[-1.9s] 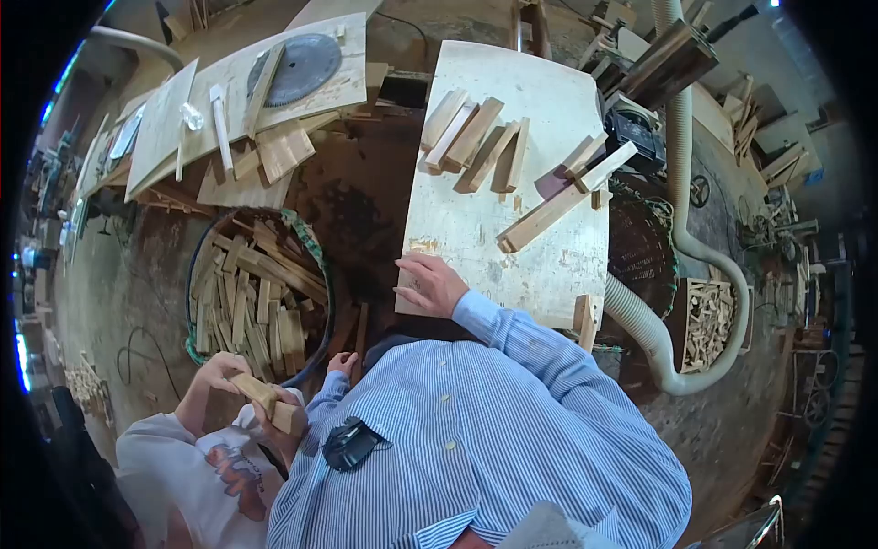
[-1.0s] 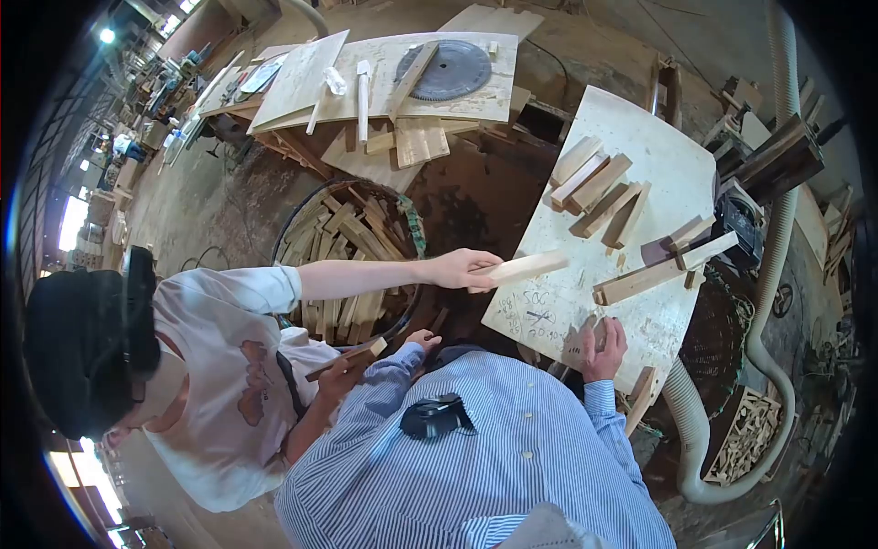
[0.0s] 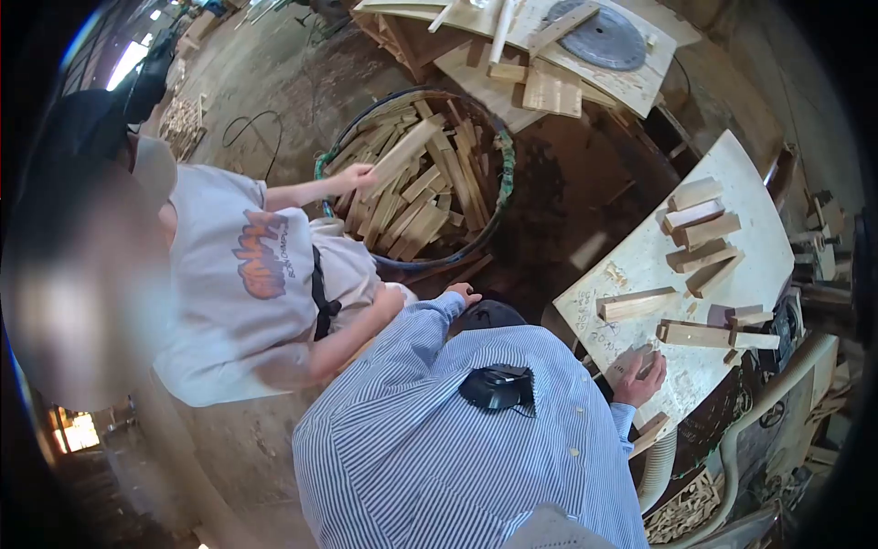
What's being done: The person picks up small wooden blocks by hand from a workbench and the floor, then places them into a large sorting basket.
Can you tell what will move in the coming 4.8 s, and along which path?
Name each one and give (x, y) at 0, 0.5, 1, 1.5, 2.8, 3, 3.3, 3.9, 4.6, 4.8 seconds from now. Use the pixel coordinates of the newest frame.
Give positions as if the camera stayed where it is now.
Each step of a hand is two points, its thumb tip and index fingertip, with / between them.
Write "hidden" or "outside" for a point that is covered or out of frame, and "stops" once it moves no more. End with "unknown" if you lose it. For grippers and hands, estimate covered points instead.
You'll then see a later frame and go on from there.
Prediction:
left hand: (482, 297)/(470, 289) (478, 296)/(468, 291) (475, 292)/(465, 288) (490, 269)/(479, 263) (466, 257)/(457, 255) (445, 244)/(436, 242) (410, 239)/(392, 239) (393, 229)/(379, 222) (412, 203)/(405, 197) (425, 182)/(414, 174)
right hand: (639, 358)/(658, 352) (639, 355)/(659, 349) (639, 354)/(660, 350) (639, 354)/(661, 350) (620, 324)/(649, 323) (619, 322)/(648, 321) (620, 325)/(650, 323) (618, 330)/(648, 324) (619, 318)/(649, 318) (619, 318)/(649, 319)

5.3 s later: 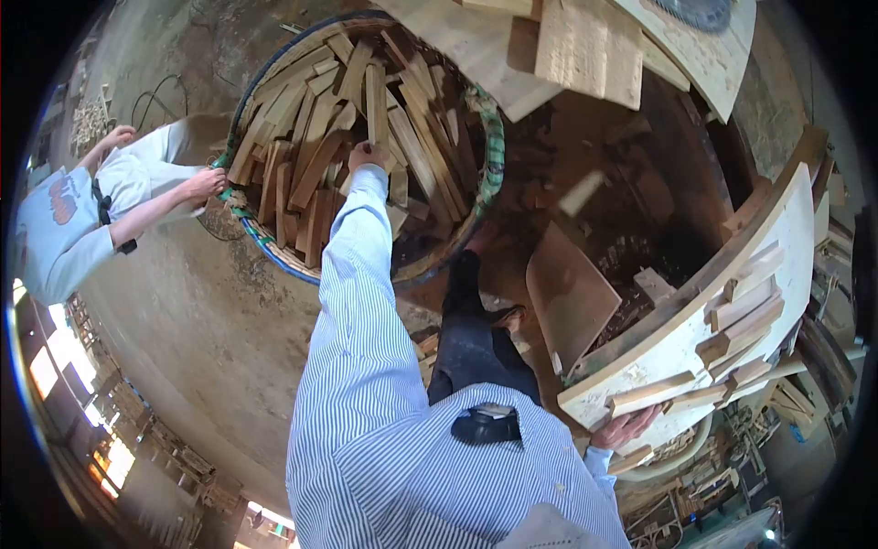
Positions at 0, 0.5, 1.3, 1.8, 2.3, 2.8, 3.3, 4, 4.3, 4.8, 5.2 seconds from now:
narrow wooden block: (376, 107) (387, 166) stops
left hand: (379, 144)/(374, 142) (436, 223)/(419, 212) (394, 326)/(378, 307) (439, 380)/(427, 370) (435, 361)/(423, 345) (429, 367)/(417, 354) (437, 363)/(425, 348) (437, 356)/(423, 338) (437, 359)/(422, 341) (437, 364)/(423, 346) (431, 380)/(418, 364)

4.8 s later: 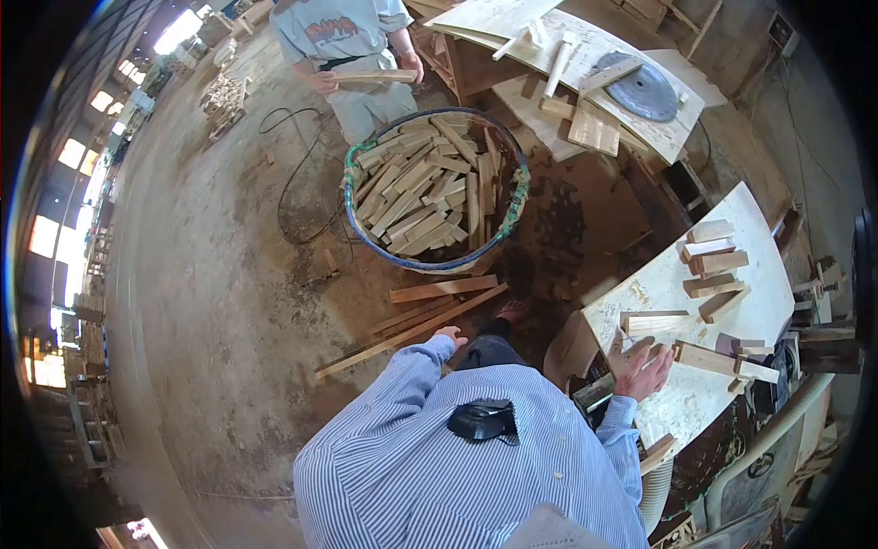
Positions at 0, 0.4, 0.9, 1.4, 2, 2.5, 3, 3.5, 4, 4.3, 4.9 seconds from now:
left hand: (468, 340)/(458, 329) (457, 356)/(447, 347) (396, 314)/(383, 310) (329, 264)/(313, 268) (415, 245)/(401, 242) (417, 246)/(396, 242) (425, 269)/(415, 259) (440, 313)/(433, 305) (442, 281)/(437, 273) (414, 228)/(401, 218) (421, 235)/(403, 223)
right hand: (645, 349)/(666, 347) (642, 348)/(664, 346) (641, 344)/(660, 340) (638, 343)/(645, 338) (635, 341)/(643, 328) (633, 343)/(657, 337) (637, 337)/(659, 336) (636, 337)/(659, 336) (636, 337)/(659, 333) (637, 339)/(659, 335) (634, 341)/(664, 341)

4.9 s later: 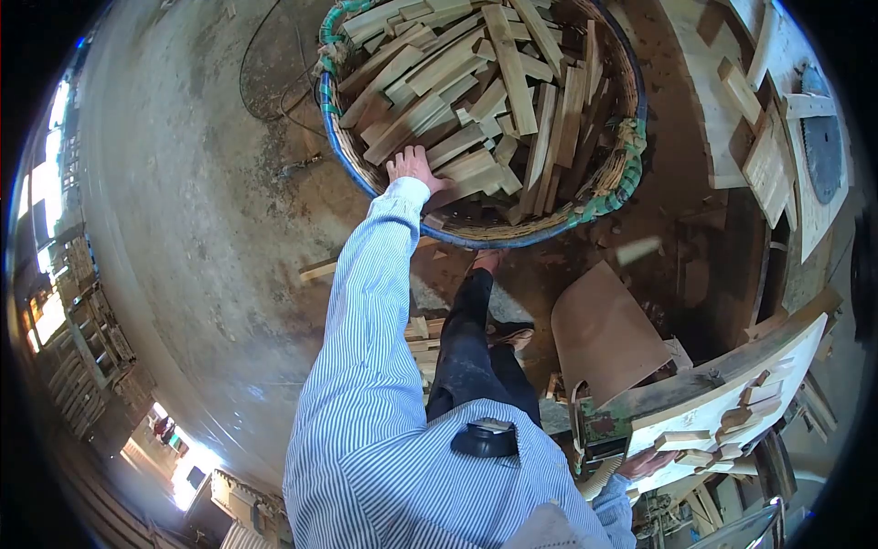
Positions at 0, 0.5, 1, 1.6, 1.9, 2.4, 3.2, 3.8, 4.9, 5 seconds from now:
bunch of short wooden blocks: (464, 176) (461, 157) (478, 161) (498, 173) (536, 153) (548, 127) stops
pair of flat wooden blocks: hidden hidden (432, 191) (432, 191) (432, 191) (465, 189) (474, 193) (550, 154) stops
left hand: (450, 184)/(420, 152) (462, 199)/(436, 165) (475, 200)/(459, 175) (513, 199)/(483, 190) (556, 184)/(532, 166) (449, 200)/(440, 174) (466, 207)/(467, 179) (464, 172)/(448, 147) (450, 183)/(433, 164) (450, 182)/(433, 167)

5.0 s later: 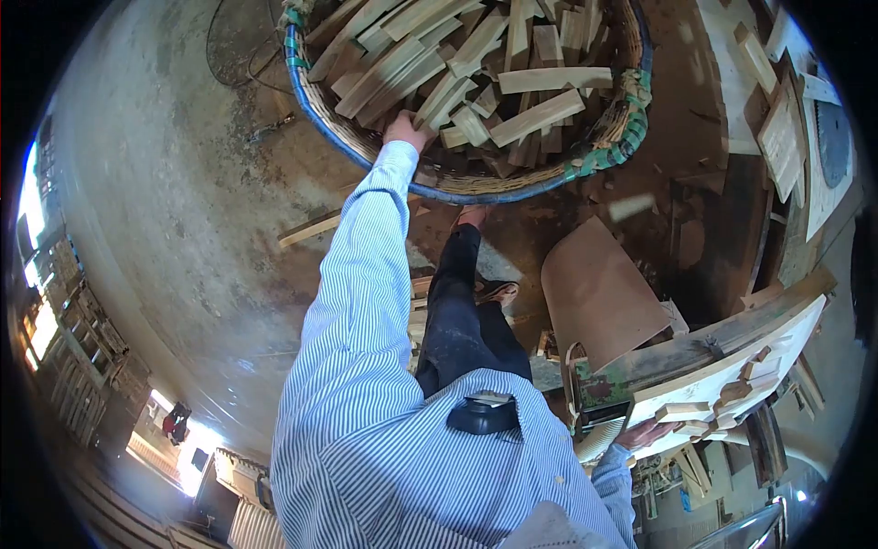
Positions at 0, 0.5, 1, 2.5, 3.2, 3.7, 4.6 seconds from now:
bunch of thin wooden slats: (443, 102) (490, 114) (508, 119) stops
long wooden block: (380, 75) (380, 75) (380, 75) (495, 62) (498, 41) stops
bunch of long wooden strips: hidden hidden (399, 86) (399, 86) (420, 76) (427, 72) (451, 80)
left hand: (432, 132)/(413, 117) (502, 141)/(474, 131) (491, 141)/(469, 126) (519, 136)/(483, 125) (398, 119)/(367, 101) (414, 119)/(383, 103) (409, 98)/(402, 125)

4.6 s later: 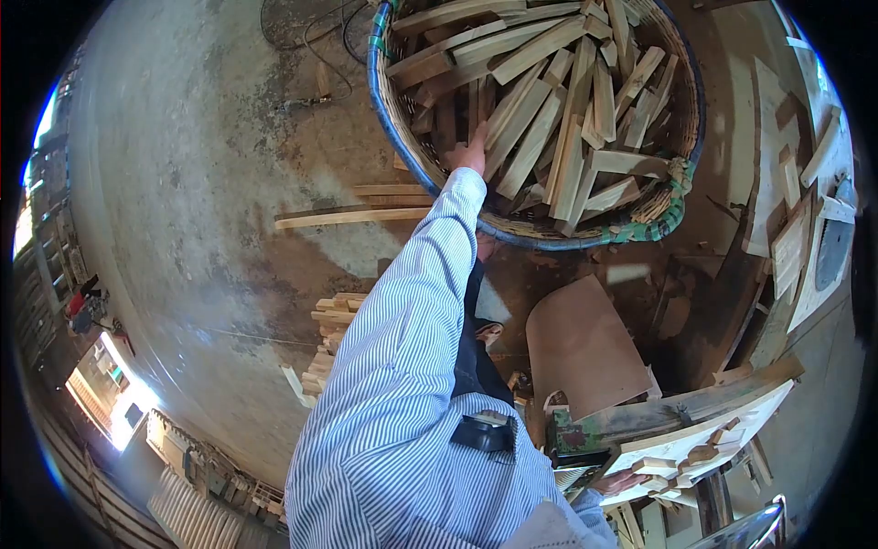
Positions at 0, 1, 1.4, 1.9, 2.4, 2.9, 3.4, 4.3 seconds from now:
bunch of long wooden strips: (517, 117) (532, 98) (508, 90) stops
left hand: (483, 122)/(459, 144) (599, 130)/(551, 117) (591, 198)/(566, 163) (541, 268)/(544, 230) (516, 296)/(527, 260) (428, 335)/(418, 313) (419, 358)/(407, 339) (417, 372)/(409, 363)

